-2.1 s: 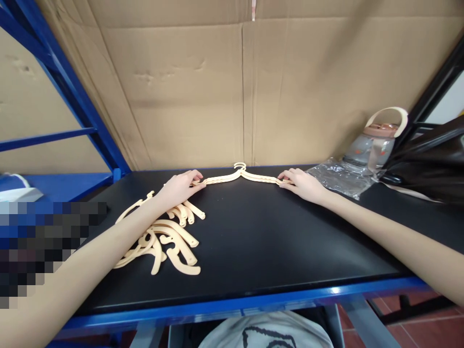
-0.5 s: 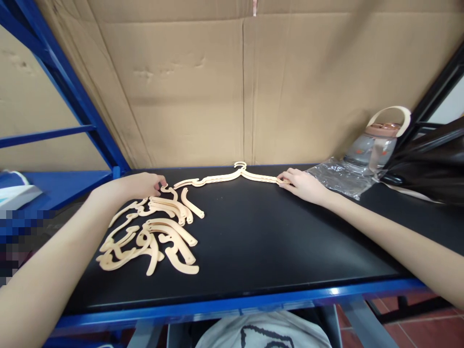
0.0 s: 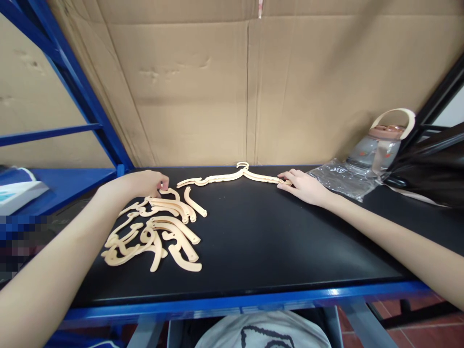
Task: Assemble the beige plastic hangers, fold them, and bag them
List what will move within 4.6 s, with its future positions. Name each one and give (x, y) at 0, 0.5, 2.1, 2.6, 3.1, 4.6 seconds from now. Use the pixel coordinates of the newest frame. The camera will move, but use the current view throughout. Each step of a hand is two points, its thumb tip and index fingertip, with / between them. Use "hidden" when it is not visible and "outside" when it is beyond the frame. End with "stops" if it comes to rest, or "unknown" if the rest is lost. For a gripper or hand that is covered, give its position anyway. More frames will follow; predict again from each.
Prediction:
beige notched hanger end piece: (169, 193) (168, 196) (257, 205) (256, 209) (257, 209) (256, 194)
beige notched hanger end piece: (131, 207) (131, 207) (131, 207) (111, 224) (125, 212) (250, 208)
right hand: (278, 185)/(278, 180) (279, 182)/(278, 176) (265, 212)/(274, 216) (267, 216)/(273, 218) (267, 216)/(273, 216) (266, 201)/(266, 203)

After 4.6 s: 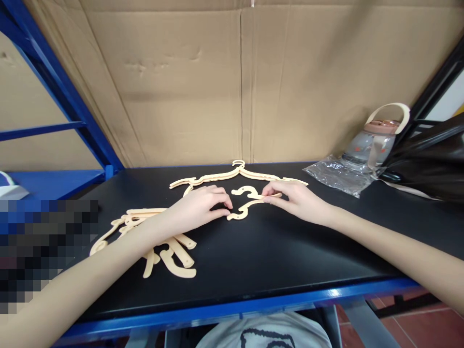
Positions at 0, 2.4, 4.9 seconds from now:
beige notched hanger end piece: (253, 193) (262, 189) (262, 189)
beige curved hanger arm: (151, 211) hidden (231, 200)
right hand: (263, 200)/(263, 202) (264, 210)/(254, 196) (263, 213)/(252, 196)

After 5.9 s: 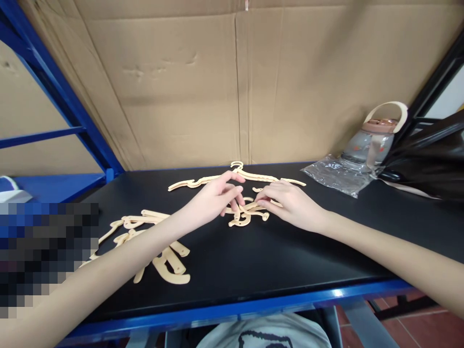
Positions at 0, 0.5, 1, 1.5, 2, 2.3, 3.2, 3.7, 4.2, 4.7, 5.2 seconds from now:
beige curved hanger arm: (232, 201) (234, 206) (233, 205) (232, 200) (224, 207) (224, 210) (224, 208) (214, 193) (218, 208) stops
beige plastic hanger hook: (248, 205) (248, 203) (254, 187) (263, 181) (259, 184) (260, 183) (255, 190) (261, 184) (263, 186) (253, 196) (251, 208)
left hand: (242, 189)/(245, 186) (232, 210)/(241, 212) (238, 206)/(242, 198) (237, 200)/(240, 195) (239, 209)/(235, 208) (240, 212)/(234, 211) (242, 208)/(239, 209) (224, 179)/(222, 189) (238, 208)/(233, 206) (240, 207)/(237, 207) (242, 209)/(238, 208)
right hand: (257, 204)/(259, 209) (259, 210)/(261, 214) (264, 196)/(264, 200) (267, 191)/(269, 194) (259, 192)/(262, 200) (260, 192)/(262, 198) (259, 197)/(258, 200) (264, 190)/(264, 193) (260, 193)/(261, 197) (260, 204)/(254, 203) (260, 211)/(253, 213)

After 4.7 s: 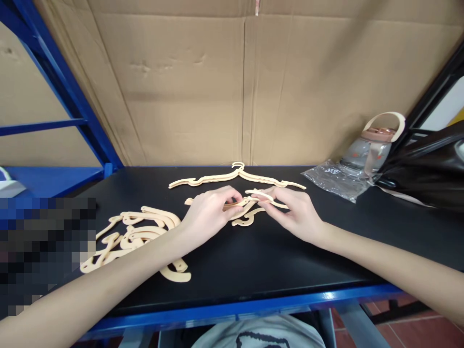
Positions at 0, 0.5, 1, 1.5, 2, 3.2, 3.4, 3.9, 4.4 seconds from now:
beige plastic hanger hook: (260, 195) (257, 207) (252, 214) (250, 218) (251, 213) (246, 172) (240, 169) (230, 170) (237, 173)
left hand: (242, 206)/(240, 206) (244, 208)/(240, 208) (243, 207)/(239, 209) (241, 208)/(239, 213) (240, 208)/(237, 213) (239, 198)/(239, 194) (236, 194)/(234, 190) (237, 189)/(226, 178) (238, 187)/(239, 181)
right hand: (263, 204)/(258, 203) (263, 210)/(257, 213) (262, 216)/(259, 220) (262, 219)/(252, 222) (261, 213)/(253, 217) (273, 183)/(274, 189) (265, 195)/(258, 194) (250, 209)/(244, 206) (253, 207)/(253, 209)

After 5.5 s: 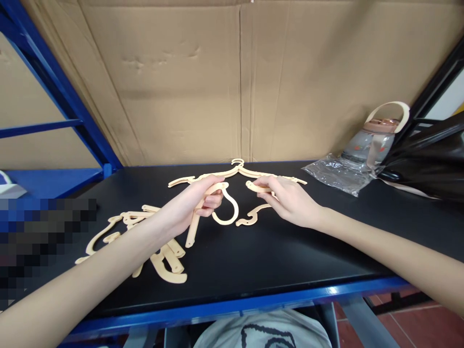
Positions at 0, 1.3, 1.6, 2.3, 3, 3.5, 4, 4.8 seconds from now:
beige curved hanger arm: (262, 189) (278, 187) (280, 188) (284, 193) (278, 198) (283, 180) (278, 181) (290, 179)
beige curved hanger arm: (199, 210) (221, 213) (221, 217) (218, 208) (226, 215) (239, 191) (244, 192) (256, 191)
beige plastic hanger hook: (228, 210) (248, 177) (249, 184) (255, 194) (250, 184) (263, 161) (265, 163) (277, 160)
left hand: (228, 178)/(215, 191) (248, 199)/(244, 204) (248, 209)/(246, 211) (254, 212)/(248, 217) (251, 203)/(247, 211) (241, 198)/(244, 191) (240, 198)/(247, 193) (241, 203)/(247, 192)
right hand: (261, 194)/(253, 189) (258, 201)/(257, 206) (260, 202)/(255, 211) (264, 206)/(261, 213) (254, 209)/(262, 214) (266, 180)/(271, 179) (265, 192)/(254, 177) (273, 181)/(266, 179)

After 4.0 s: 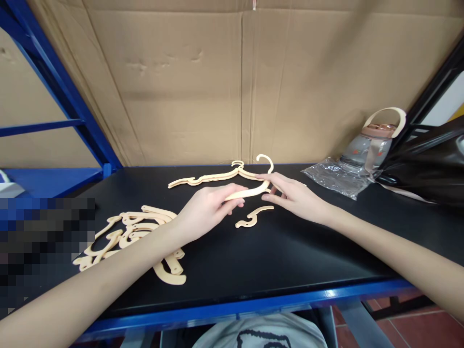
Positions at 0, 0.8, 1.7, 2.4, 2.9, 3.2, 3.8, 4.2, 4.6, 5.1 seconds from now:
beige notched hanger end piece: (270, 194) (270, 194) (224, 222) (234, 229) (242, 189) (242, 187) (230, 159) (205, 166) (233, 200) (232, 211)
beige curved hanger arm: (280, 184) (291, 181) (297, 188) (297, 200) (308, 205) (316, 209) (318, 209) (319, 210) (315, 202) (318, 205)
beige curved hanger arm: (245, 193) (257, 193) (263, 197) (259, 205) (257, 207) (259, 207) (260, 208) (264, 209) stops
beige plastic hanger hook: (266, 165) (279, 163) (285, 169) (279, 187) (278, 187) (278, 186) (278, 186) (286, 180) (306, 179) (307, 179)
left hand: (241, 199)/(248, 194) (243, 205)/(248, 193) (224, 205)/(234, 212) (226, 212)/(234, 217) (229, 197)/(229, 206) (235, 193)/(228, 204) (227, 174)/(224, 175) (217, 168)/(217, 173) (240, 204)/(231, 212) (239, 207)/(230, 217)
right hand: (266, 194)/(256, 179) (274, 183)/(267, 181) (284, 189)/(275, 187) (278, 204)/(277, 194) (260, 208)/(256, 196) (256, 209)/(250, 208) (260, 208)/(259, 211) (266, 213)/(265, 214) stops

